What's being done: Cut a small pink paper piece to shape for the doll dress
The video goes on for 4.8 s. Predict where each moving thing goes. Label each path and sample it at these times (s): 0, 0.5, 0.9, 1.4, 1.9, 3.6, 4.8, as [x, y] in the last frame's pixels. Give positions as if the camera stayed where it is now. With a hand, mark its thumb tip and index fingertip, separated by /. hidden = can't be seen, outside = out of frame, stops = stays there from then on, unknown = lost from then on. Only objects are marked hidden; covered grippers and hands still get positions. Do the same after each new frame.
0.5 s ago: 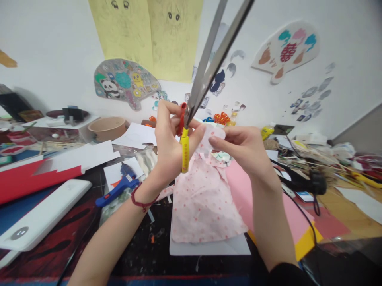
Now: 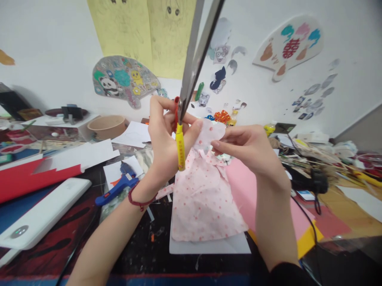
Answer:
scissors with red and yellow handles: [184, 99] [179, 99] [177, 98] [172, 96] [184, 99] [198, 114] [207, 121]
small pink dotted paper piece: [209, 133] [210, 132] [209, 132] [209, 128] [216, 123] [224, 119] [243, 165]
left hand: [213, 124]/[184, 112] [211, 120]/[179, 113] [213, 120]/[177, 113] [207, 115]/[174, 112] [212, 123]/[184, 114] [211, 132]/[190, 124] [217, 139]/[195, 131]
right hand: [210, 147]/[214, 148] [214, 152]/[218, 149] [210, 147]/[214, 149] [215, 135]/[218, 144] [224, 123]/[230, 129] [235, 114]/[235, 119] [250, 174]/[252, 173]

